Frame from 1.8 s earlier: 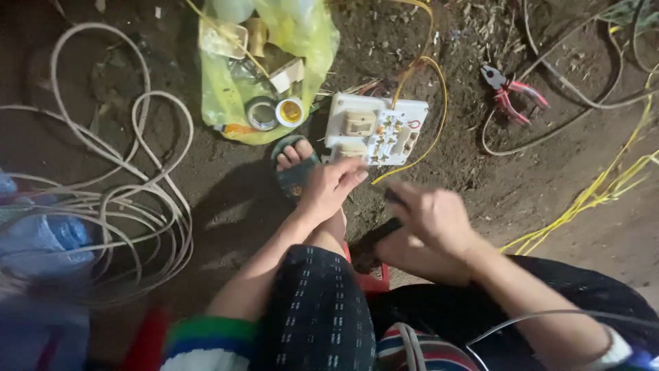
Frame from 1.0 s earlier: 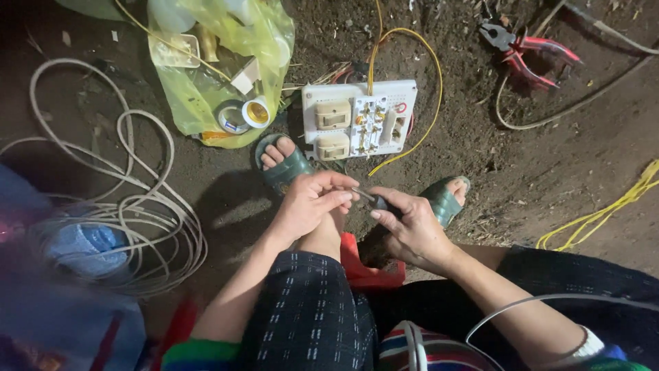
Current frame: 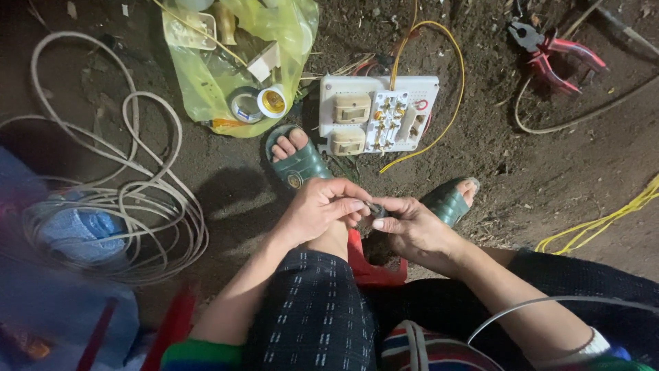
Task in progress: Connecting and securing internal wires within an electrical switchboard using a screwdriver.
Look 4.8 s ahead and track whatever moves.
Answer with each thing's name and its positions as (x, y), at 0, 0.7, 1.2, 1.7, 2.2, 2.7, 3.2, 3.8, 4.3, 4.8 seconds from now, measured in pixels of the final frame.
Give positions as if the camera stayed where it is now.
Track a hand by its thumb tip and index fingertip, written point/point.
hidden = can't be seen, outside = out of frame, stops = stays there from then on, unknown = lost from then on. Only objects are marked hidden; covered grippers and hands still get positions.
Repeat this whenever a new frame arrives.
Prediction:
white electrical switchboard with wires: (378, 114) (378, 114) (378, 114) (378, 114) (385, 123) (387, 137) stops
black-handled screwdriver: (376, 210) (372, 212) (371, 210) (384, 199) (393, 193) (397, 190) (397, 185) (401, 176) stops
left hand: (361, 203)/(369, 197) (359, 198)/(365, 200) (360, 203)/(364, 199) (330, 133)/(326, 110) (352, 132)/(353, 113) (364, 160)/(339, 106) (360, 159)/(345, 122) (360, 160)/(349, 125) (341, 148)/(338, 120) (338, 145)/(337, 127)
right hand: (375, 227)/(361, 202) (366, 236)/(351, 208) (362, 228)/(347, 201) (374, 213)/(367, 191) (381, 206)/(372, 189) (387, 204)/(379, 192) (393, 203)/(395, 174) (396, 189)/(397, 163) (399, 192)/(399, 166) (401, 191)/(401, 165)

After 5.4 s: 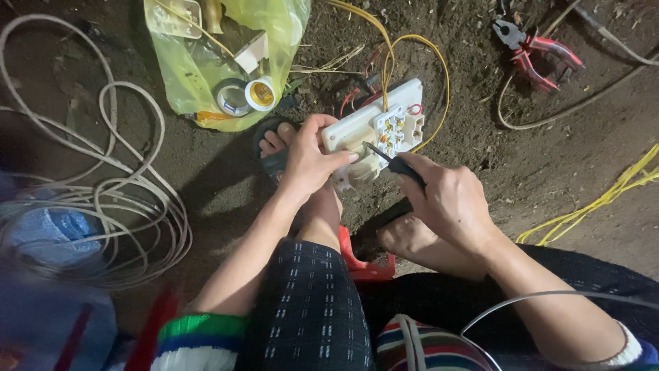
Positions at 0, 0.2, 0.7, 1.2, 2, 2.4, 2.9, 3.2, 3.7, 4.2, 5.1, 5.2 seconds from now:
white electrical switchboard with wires: (374, 132) (374, 132) (372, 137) (370, 138) (355, 138) (353, 129) (331, 137) (339, 147) (354, 144) (349, 142) (344, 140) (341, 140)
black-handled screwdriver: (398, 167) (398, 166) (393, 157) (381, 158) (344, 142) (349, 149) (344, 146) (354, 165) hidden hidden (346, 167) (343, 167)
left hand: (354, 155)/(334, 123) (355, 157)/(337, 123) (362, 160)/(346, 120) (364, 156)/(349, 118) (346, 157)/(357, 160) (351, 122)/(357, 144) (339, 139)/(345, 138) (343, 153)/(349, 140) (339, 144)/(349, 140) (348, 151)/(351, 142) (344, 155)/(350, 147) (343, 163)/(346, 146)
right hand: (405, 184)/(402, 156) (404, 182)/(401, 158) (403, 167)/(394, 163) (394, 164)/(407, 170) (354, 172)/(360, 180) (347, 160)/(365, 153) (357, 159)/(364, 139) (343, 185)/(371, 157) (348, 173)/(354, 168) (340, 173)/(354, 161) (343, 186)/(354, 173) (340, 191)/(347, 181)

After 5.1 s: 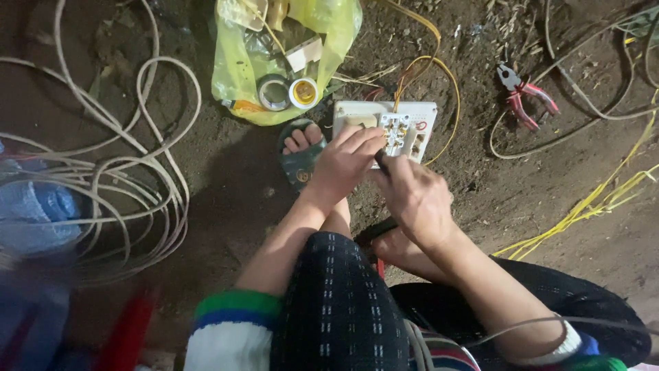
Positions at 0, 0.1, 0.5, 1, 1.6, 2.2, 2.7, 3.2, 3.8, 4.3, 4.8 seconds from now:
black-handled screwdriver: (381, 159) (377, 158) (384, 165) (376, 157) (375, 158) (381, 152) (377, 154) (377, 156) (381, 145) (372, 162) (377, 161)
left hand: (377, 149)/(386, 141) (375, 155)/(385, 139) (374, 152)/(381, 143) (378, 146)/(387, 141) (373, 147)/(383, 140) (374, 136)/(387, 132) (370, 149)/(380, 145) (374, 150)/(389, 143) (374, 144)/(381, 139) (372, 150)/(386, 143) (368, 153)/(383, 141)
right hand: (376, 175)/(388, 164) (371, 180)/(379, 171) (374, 175)/(397, 156) (379, 170)/(381, 149) (371, 178)/(374, 158) (377, 166)/(376, 148) (369, 168)/(367, 159) (368, 166)/(378, 160) (375, 163)/(376, 151) (374, 173)/(371, 163) (378, 174)/(383, 160)

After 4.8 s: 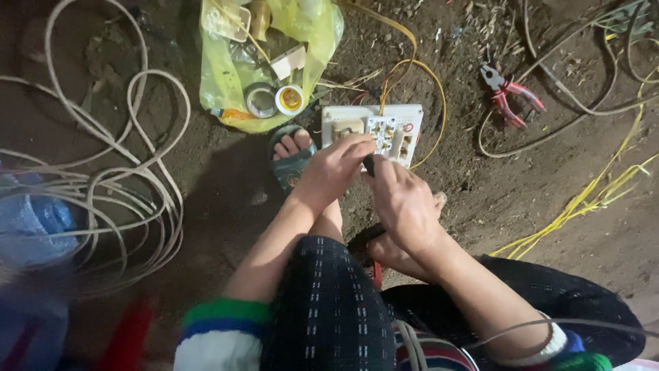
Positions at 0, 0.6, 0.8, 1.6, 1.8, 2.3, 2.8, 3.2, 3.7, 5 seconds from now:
black-handled screwdriver: (369, 164) (367, 160) (364, 163) (375, 164) (372, 157) (377, 164) (371, 154) (369, 158) (379, 154) (363, 158)
right hand: (370, 177)/(374, 163) (360, 174)/(366, 165) (356, 177)/(361, 168) (366, 175)/(380, 154) (369, 168)/(377, 154) (367, 174)/(380, 153) (370, 167)/(366, 157) (369, 168)/(373, 159) (365, 166)/(386, 143) (355, 166)/(373, 160)

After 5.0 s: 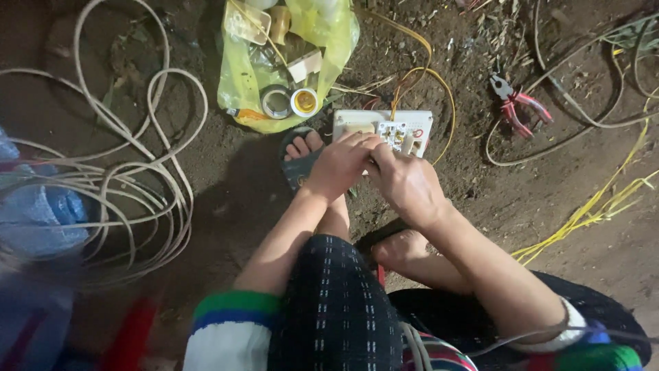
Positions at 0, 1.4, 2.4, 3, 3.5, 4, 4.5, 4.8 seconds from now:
black-handled screwdriver: (372, 159) (374, 160) hidden (372, 153) (379, 147) (391, 153) (385, 149) (385, 151)
left hand: (371, 150)/(381, 139) (374, 152)/(381, 147) (371, 147)/(379, 141) (330, 158)/(336, 153) (358, 158)/(341, 137) (356, 153)/(357, 124) (360, 142)/(366, 124) (359, 142)/(362, 126)
right hand: (364, 166)/(381, 161) (377, 170)/(390, 157) (382, 161)/(382, 157) (382, 168)/(390, 167) (382, 166)/(396, 156) (392, 170)/(400, 150) (387, 165)/(391, 148) (389, 166)/(392, 147)

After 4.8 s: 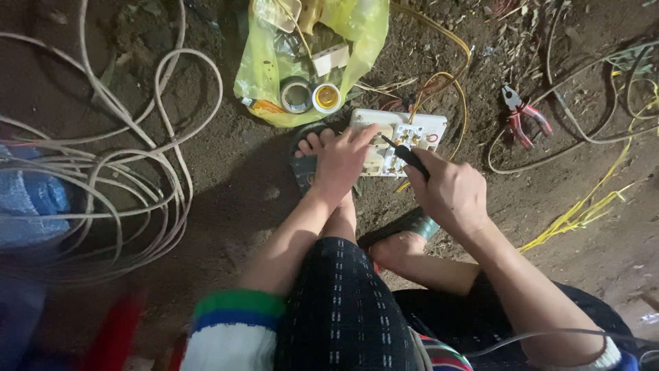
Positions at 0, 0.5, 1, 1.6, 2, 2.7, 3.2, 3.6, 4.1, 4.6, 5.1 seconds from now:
white electrical switchboard with wires: (396, 143) (396, 144) (393, 147) (398, 144) (403, 150) (410, 153) (412, 150) (418, 153) (417, 150) (415, 152) (421, 150)
black-handled screwdriver: (409, 158) (406, 155) (384, 152) (391, 159) (397, 176) (395, 178) (400, 172) (395, 169) (399, 164) (401, 160) (404, 157)
left hand: (372, 144)/(379, 128) (368, 141)/(378, 126) (390, 149)/(393, 127) (391, 155)/(406, 145) (385, 156)/(408, 147) (397, 163)/(416, 149) (396, 159)/(409, 149) (385, 159)/(404, 152) (390, 157)/(402, 147) (388, 154)/(405, 145) (390, 152)/(410, 146)
right hand: (413, 174)/(415, 155) (407, 172)/(413, 156) (394, 166)/(399, 164) (394, 179)/(403, 171) (386, 195)/(409, 172) (382, 183)/(407, 178) (374, 201)/(405, 164) (391, 179)/(386, 171) (391, 172)/(396, 174) (403, 169)/(405, 164) (407, 173)/(404, 168)

